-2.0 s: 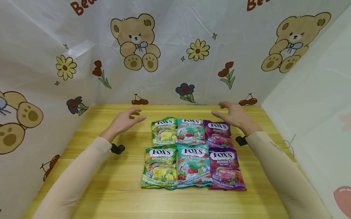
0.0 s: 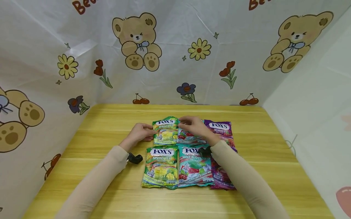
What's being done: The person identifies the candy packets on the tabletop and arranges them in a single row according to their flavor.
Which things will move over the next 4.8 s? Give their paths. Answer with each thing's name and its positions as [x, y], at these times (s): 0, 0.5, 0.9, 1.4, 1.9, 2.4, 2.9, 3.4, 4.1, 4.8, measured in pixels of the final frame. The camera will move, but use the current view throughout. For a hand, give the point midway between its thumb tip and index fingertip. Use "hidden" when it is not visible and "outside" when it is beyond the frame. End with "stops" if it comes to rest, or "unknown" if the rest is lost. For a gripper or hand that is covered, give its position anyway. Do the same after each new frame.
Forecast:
green Fox's Spring Tea candy packet: [166, 131] [165, 131] [163, 131] [162, 130] [161, 130] [159, 130] [161, 130] [161, 127] [153, 116] [143, 112]
left hand: [157, 130] [157, 130] [155, 129] [152, 128] [151, 125] [151, 125] [152, 125] [152, 122] [144, 116] [133, 115]
right hand: [181, 123] [176, 124] [176, 125] [176, 126] [173, 124] [173, 126] [173, 126] [172, 125] [161, 117] [152, 115]

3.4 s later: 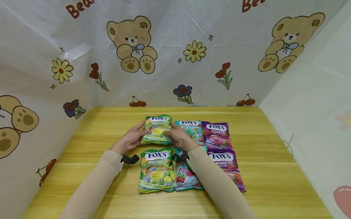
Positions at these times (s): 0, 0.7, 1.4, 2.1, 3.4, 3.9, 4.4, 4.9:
green Fox's Spring Tea candy packet: [157, 130] [150, 119] [140, 115] [127, 114] [120, 119] stops
left hand: [149, 124] [140, 119] [130, 118] [117, 117] [108, 121] [107, 119] [107, 120] [103, 117]
right hand: [169, 127] [157, 120] [148, 118] [136, 118] [130, 124] [129, 122] [130, 123] [133, 123]

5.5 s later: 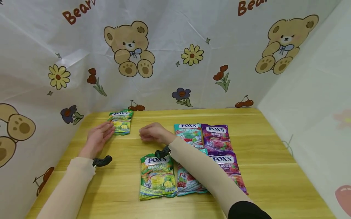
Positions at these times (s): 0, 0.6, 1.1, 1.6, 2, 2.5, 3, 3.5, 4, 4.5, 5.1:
green Fox's Spring Tea candy packet: [158, 176] [158, 176] [158, 176] [158, 176] [158, 176] [158, 176] [157, 175] [157, 175] [158, 178] [156, 174] [154, 171]
left hand: [111, 122] [133, 133] [143, 141] [142, 147] [138, 154] [141, 165] [143, 172] [143, 172] [147, 174] [147, 172] [147, 170]
right hand: [140, 132] [147, 139] [156, 148] [172, 155] [177, 160] [178, 167] [174, 168] [173, 168] [166, 173] [163, 171] [162, 171]

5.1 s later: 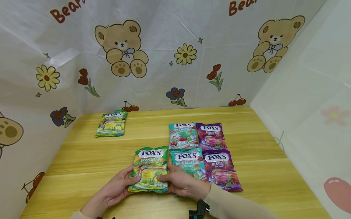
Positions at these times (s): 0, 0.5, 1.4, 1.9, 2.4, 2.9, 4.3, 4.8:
green Fox's Spring Tea candy packet: [150, 170] [148, 157] [143, 132] [140, 126] [138, 121] stops
left hand: [142, 170] [141, 158] [134, 133] [130, 127] [127, 123] [126, 122] [121, 124] [124, 126]
right hand: [157, 171] [158, 157] [151, 135] [148, 129] [145, 123] [147, 121] [147, 126] [149, 126]

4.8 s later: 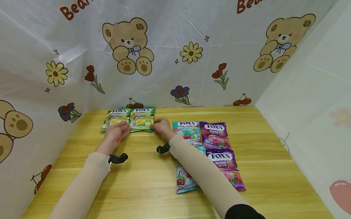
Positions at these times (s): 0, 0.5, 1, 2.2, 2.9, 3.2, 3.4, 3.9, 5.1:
left hand: [128, 123] [143, 129] [157, 133] [171, 138] [173, 138] [173, 138] [173, 138] [176, 137] [177, 130]
right hand: [153, 124] [154, 126] [162, 128] [199, 130] [200, 131] [198, 132] [198, 132] [192, 134] [191, 128]

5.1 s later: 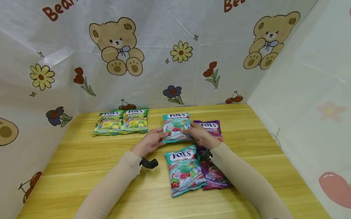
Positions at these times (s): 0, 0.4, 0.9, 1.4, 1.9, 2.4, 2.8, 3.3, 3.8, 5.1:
teal Fox's Mint Blossom candy packet: [177, 127] [170, 121] [162, 117] [158, 119] stops
left hand: [170, 130] [162, 124] [152, 120] [148, 122] [149, 122] [144, 121] [149, 124] [156, 130] [160, 143] [169, 168]
right hand: [185, 128] [178, 121] [170, 117] [166, 118] [169, 118] [171, 120] [173, 122] [177, 125] [184, 134] [202, 157]

